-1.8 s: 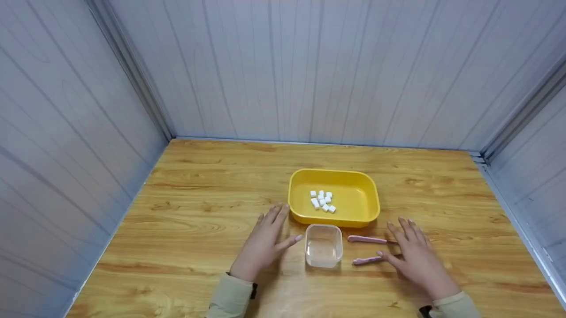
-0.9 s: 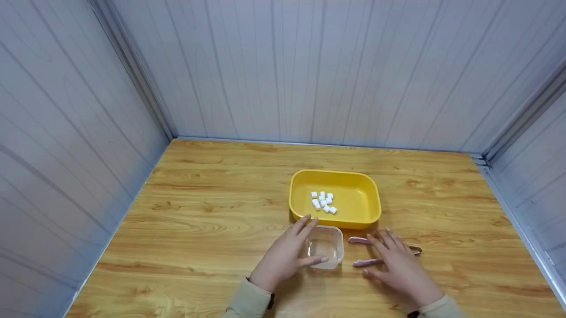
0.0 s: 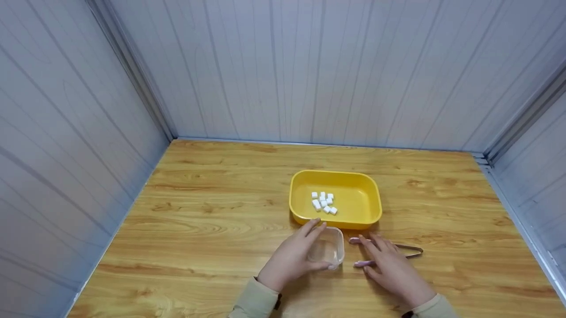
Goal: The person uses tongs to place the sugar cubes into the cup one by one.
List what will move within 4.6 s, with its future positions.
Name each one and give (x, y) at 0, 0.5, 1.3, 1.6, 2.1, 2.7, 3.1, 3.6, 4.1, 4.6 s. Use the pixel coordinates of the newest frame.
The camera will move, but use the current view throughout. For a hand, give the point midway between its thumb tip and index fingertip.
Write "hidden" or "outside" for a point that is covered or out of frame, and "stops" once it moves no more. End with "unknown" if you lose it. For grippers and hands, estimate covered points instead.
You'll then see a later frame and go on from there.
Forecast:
pink-tipped metal tongs: (384, 252) (384, 252) (384, 251) (385, 251) (386, 251) (388, 252) (388, 252) (391, 252) (398, 250) (401, 246)
right hand: (359, 250) (362, 248) (368, 248) (367, 247) (367, 247) (369, 245) (372, 247) (376, 248) (382, 248) (382, 245)

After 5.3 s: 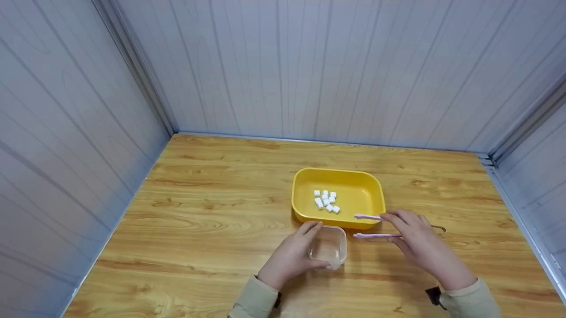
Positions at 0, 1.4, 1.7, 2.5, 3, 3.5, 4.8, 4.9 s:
pink-tipped metal tongs: (397, 228) (384, 202) (381, 200) (370, 197) (368, 198) stops
right hand: (381, 227) (367, 203) (365, 203) (357, 202) (353, 203) stops

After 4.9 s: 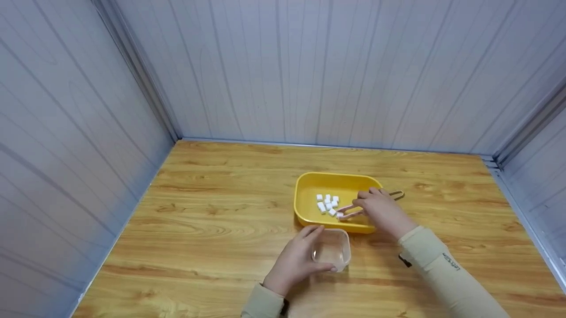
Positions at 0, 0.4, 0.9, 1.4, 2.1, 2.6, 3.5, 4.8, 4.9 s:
pink-tipped metal tongs: (369, 206) (370, 205) (374, 203) (378, 199) (382, 201) (383, 206) (371, 224) (361, 230) (361, 230)
white sugar cube: (340, 216) (340, 215) (343, 212) (344, 208) (346, 209) (343, 213) (334, 236) (330, 245) (330, 245)
right hand: (355, 209) (355, 208) (359, 206) (363, 202) (366, 204) (366, 209) (354, 229) (348, 237) (348, 237)

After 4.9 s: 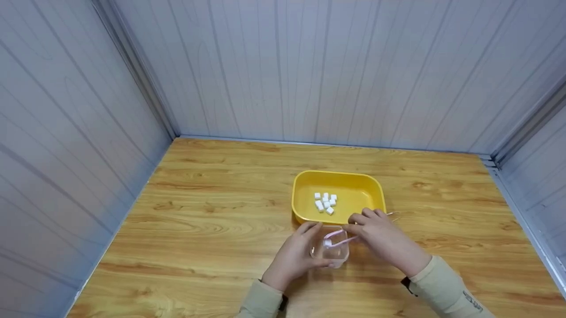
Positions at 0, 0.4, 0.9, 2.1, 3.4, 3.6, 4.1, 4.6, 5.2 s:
pink-tipped metal tongs: (359, 229) (359, 229) (359, 229) (368, 204) (371, 182) (369, 181) (365, 180) (362, 181) (360, 182)
right hand: (346, 235) (347, 234) (346, 235) (357, 208) (355, 185) (353, 184) (349, 184) stops

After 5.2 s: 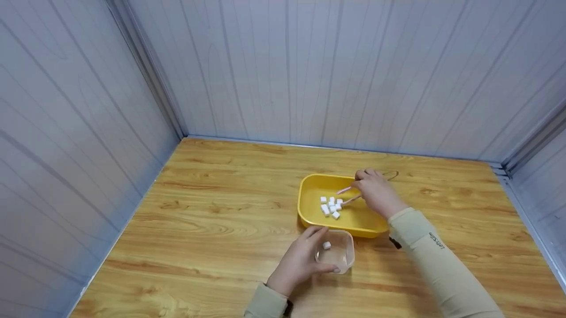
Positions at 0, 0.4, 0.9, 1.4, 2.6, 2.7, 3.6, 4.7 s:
pink-tipped metal tongs: (367, 187) (367, 189) (367, 189) (367, 189) (369, 191) (370, 192) (375, 192) (380, 203)
right hand: (353, 190) (353, 193) (353, 193) (354, 193) (355, 194) (356, 195) (359, 197) (363, 207)

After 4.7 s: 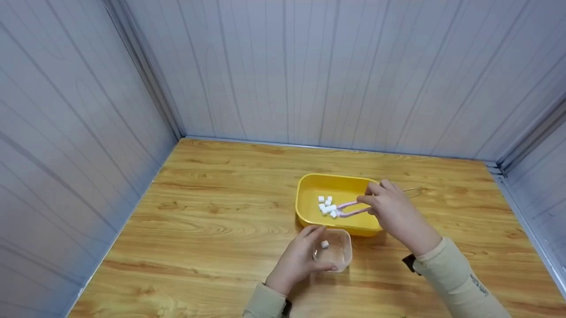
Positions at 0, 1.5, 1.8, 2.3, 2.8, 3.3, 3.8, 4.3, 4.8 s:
pink-tipped metal tongs: (377, 201) (359, 236) (357, 238) (358, 238) (360, 231) (365, 224) (370, 217) (373, 211) (375, 205)
white sugar cube: (339, 211) (329, 254) (326, 257) (321, 259) stops
right hand: (360, 206) (344, 244) (343, 242) (343, 241) (347, 239) (352, 228) (355, 221) (359, 215) (359, 208)

